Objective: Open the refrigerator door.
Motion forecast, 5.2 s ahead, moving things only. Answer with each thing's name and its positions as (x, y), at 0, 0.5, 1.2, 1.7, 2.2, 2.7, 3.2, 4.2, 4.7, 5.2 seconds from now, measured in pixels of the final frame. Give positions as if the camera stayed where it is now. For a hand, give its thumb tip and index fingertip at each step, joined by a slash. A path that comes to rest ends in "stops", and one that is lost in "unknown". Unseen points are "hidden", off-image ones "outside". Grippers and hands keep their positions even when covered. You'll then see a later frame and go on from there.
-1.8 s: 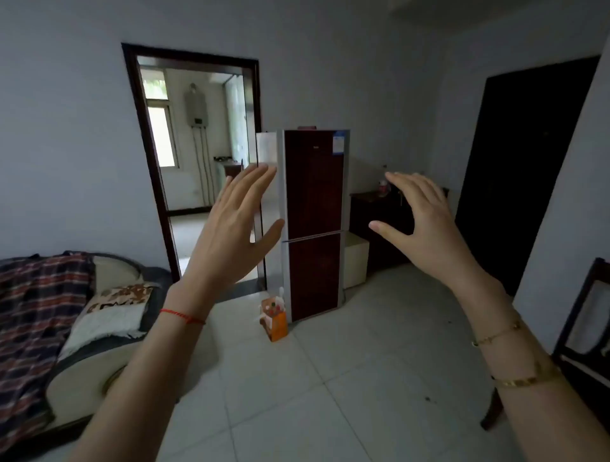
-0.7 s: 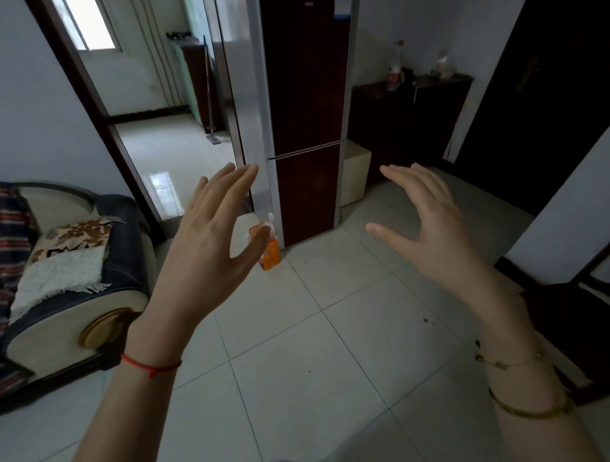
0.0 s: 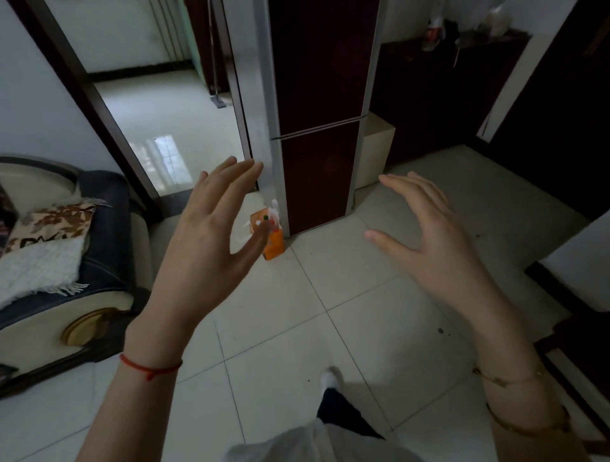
maroon upper refrigerator door: (322, 59) (322, 59) (322, 59) (322, 59) (322, 59) (322, 59) (331, 27) (339, 29) (340, 39) (365, 39)
left hand: (269, 223)/(257, 166) (298, 139)/(287, 100) (264, 91)/(256, 65) (249, 75)/(243, 52) (258, 47)/(250, 25) (264, 39)/(249, 19) (262, 33)/(255, 19) (261, 37)/(259, 21) (275, 38)/(279, 23) (298, 34)/(298, 8)
right hand: (370, 229)/(383, 174) (360, 141)/(363, 107) (309, 91)/(311, 72) (288, 75)/(292, 60) (285, 50)/(288, 35) (277, 37)/(281, 19) (263, 29)/(269, 6) (264, 30)/(275, 11) (283, 37)/(301, 16) (316, 43)/(314, 8)

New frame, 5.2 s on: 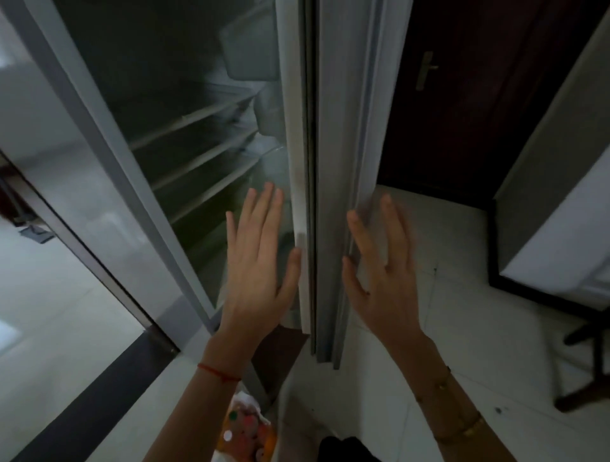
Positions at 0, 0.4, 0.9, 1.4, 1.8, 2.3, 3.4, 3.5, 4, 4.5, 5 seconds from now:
maroon upper refrigerator door: (319, 157) (359, 157) (381, 143) (400, 128) (388, 123) (383, 106) (353, 97) (351, 97) (328, 100) (322, 104) (330, 100)
left hand: (296, 244)/(274, 194) (343, 240)/(334, 191) (399, 223)/(393, 172) (454, 206)/(446, 159) (475, 195)/(466, 155) (490, 178)/(484, 142) (479, 116)/(472, 96) (477, 114)/(470, 95) (463, 101)/(448, 85) (462, 101)/(447, 81) (470, 99)/(455, 78)
right hand: (347, 251)/(355, 208) (426, 240)/(423, 202) (447, 223)/(483, 179) (504, 190)/(544, 147) (517, 173)/(550, 134) (525, 145)/(556, 107) (484, 96)/(501, 71) (480, 93)/(498, 67) (457, 84)/(464, 62) (457, 86)/(460, 66) (474, 84)/(474, 64)

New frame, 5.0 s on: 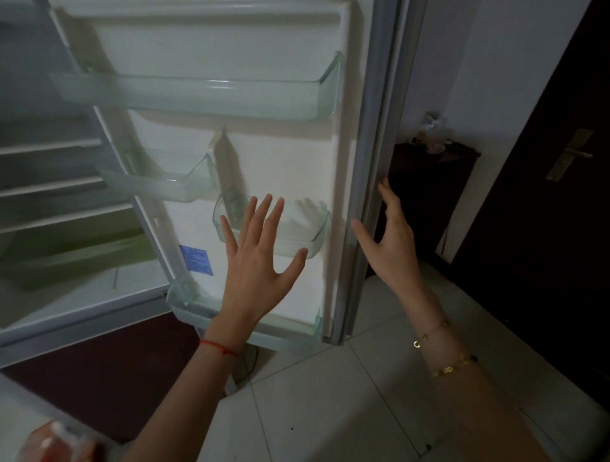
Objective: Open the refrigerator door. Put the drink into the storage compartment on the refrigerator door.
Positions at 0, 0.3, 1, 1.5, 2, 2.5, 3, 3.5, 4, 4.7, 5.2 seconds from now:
maroon upper refrigerator door: (234, 167) (239, 170) (240, 184) stops
orange tote bag: (59, 446) (59, 446) (59, 446) (59, 446) (59, 446) (59, 446) (59, 446) (59, 446) (59, 446) (53, 456) outside
white-capped water bottle: hidden hidden hidden hidden (43, 447) (43, 447) (43, 447) (43, 447) (43, 447) (43, 447) (8, 448)
red-capped water bottle: hidden hidden hidden hidden hidden hidden hidden (55, 449) (55, 449) (55, 449) (15, 448)
green-capped water bottle: hidden hidden hidden hidden (66, 433) (66, 433) (66, 433) (66, 433) (66, 433) (66, 433) (27, 434)
left hand: (303, 246)/(278, 198) (273, 265)/(242, 214) (51, 405)/outside outside outside outside outside outside outside outside outside
right hand: (353, 220)/(383, 182) (337, 235)/(368, 195) (138, 355)/(154, 293) outside outside outside outside outside (16, 445)/(34, 439) (30, 438)/(32, 440) (28, 436)/(21, 439)

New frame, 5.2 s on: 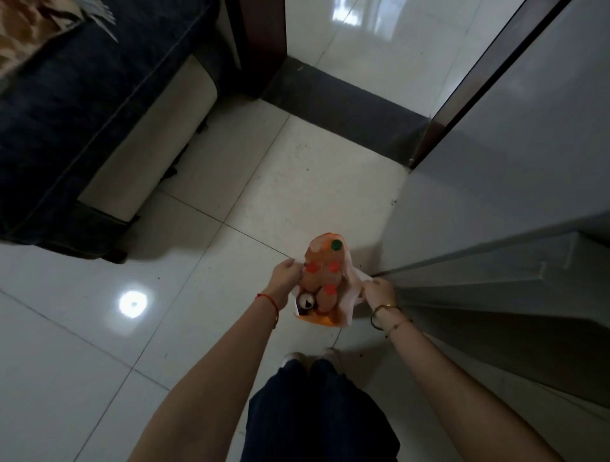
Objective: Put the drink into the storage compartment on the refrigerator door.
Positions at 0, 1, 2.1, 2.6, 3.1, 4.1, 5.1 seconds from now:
orange tote bag: (327, 282) (355, 387) outside outside hidden hidden hidden
white-capped water bottle: (338, 276) outside hidden hidden hidden hidden hidden
red-capped water bottle: (332, 268) outside hidden hidden hidden hidden hidden
green-capped water bottle: (335, 248) (469, 420) hidden hidden hidden hidden hidden
red-capped water bottle: (328, 293) outside hidden hidden hidden hidden hidden
right hand: (364, 288)/(363, 293) outside unknown

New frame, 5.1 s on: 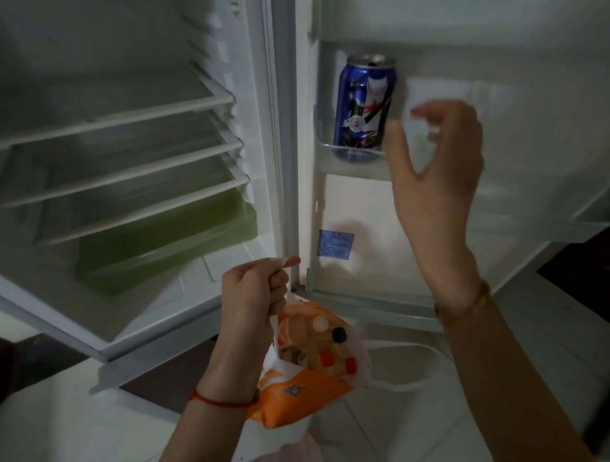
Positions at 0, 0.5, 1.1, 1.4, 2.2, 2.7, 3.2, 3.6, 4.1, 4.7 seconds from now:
orange tote bag: (305, 367) (298, 377) (283, 389) (291, 386) (291, 389) (299, 377) (295, 390) (281, 397) (291, 382) (290, 366)
white-capped water bottle: (311, 327) (303, 334) (299, 338) (332, 317) (335, 268) stops
red-capped water bottle: (319, 355) (316, 361) (313, 364) (311, 365) (306, 376) (311, 363) (314, 371) (308, 363) (385, 284) (362, 276)
green-capped water bottle: (330, 337) (324, 334) hidden hidden (308, 360) (311, 347) (311, 362) (307, 361) (302, 359) (306, 346)
red-capped water bottle: (343, 363) (340, 370) (334, 373) (330, 374) (326, 386) (330, 372) (327, 374) (325, 375) (322, 377) (325, 369)
left hand: (277, 265)/(298, 263) (274, 274)/(293, 272) (250, 284)/(271, 277) (265, 288)/(284, 282) (261, 304)/(281, 298) (269, 297)/(287, 292) (273, 295)/(293, 293) (253, 298)/(271, 296) (269, 290)/(291, 287) (265, 287)/(282, 289)
right hand: (399, 122)/(416, 122) (317, 325)/(328, 335) (299, 333)/(308, 332) (335, 302)/(348, 297) (338, 250)/(346, 241) (338, 265)/(353, 263) (309, 365)/(314, 370) (310, 348)/(324, 356) (391, 257)/(406, 247) (363, 254)/(373, 243)

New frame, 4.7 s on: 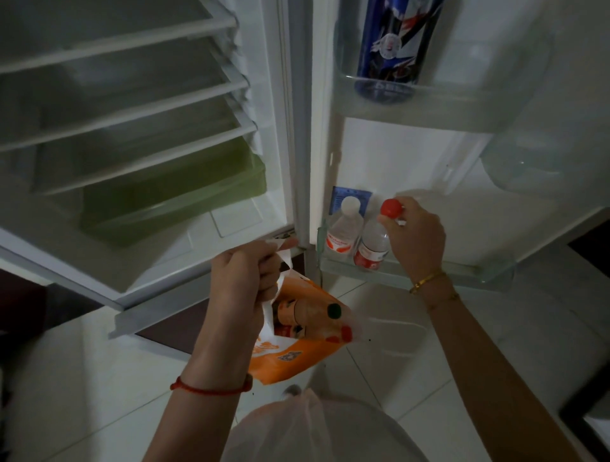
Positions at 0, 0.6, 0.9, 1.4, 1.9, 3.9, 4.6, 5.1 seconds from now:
orange tote bag: (297, 329) (300, 331) (289, 344) (269, 352) (297, 337) (449, 395) (498, 397) (464, 389)
green-capped water bottle: (315, 311) (315, 314) (308, 325) (307, 322) (385, 294) (429, 252) stops
red-capped water bottle: (334, 333) (332, 337) (328, 336) (322, 334) (315, 332) (394, 346) (489, 325) (510, 260)
left hand: (272, 248)/(290, 250) (281, 245)/(304, 241) (279, 252)/(301, 251) (251, 249)/(272, 243) (295, 246)/(315, 243) (416, 278)/(436, 273) (453, 290)/(480, 292) (423, 282)/(439, 269)
right hand: (380, 215)/(392, 202) (358, 295)/(367, 313) (329, 314)/(337, 334) (317, 310)/(328, 332) (401, 266)/(421, 256) (414, 354)/(413, 340) (495, 307)/(504, 302) (529, 239)/(533, 232)

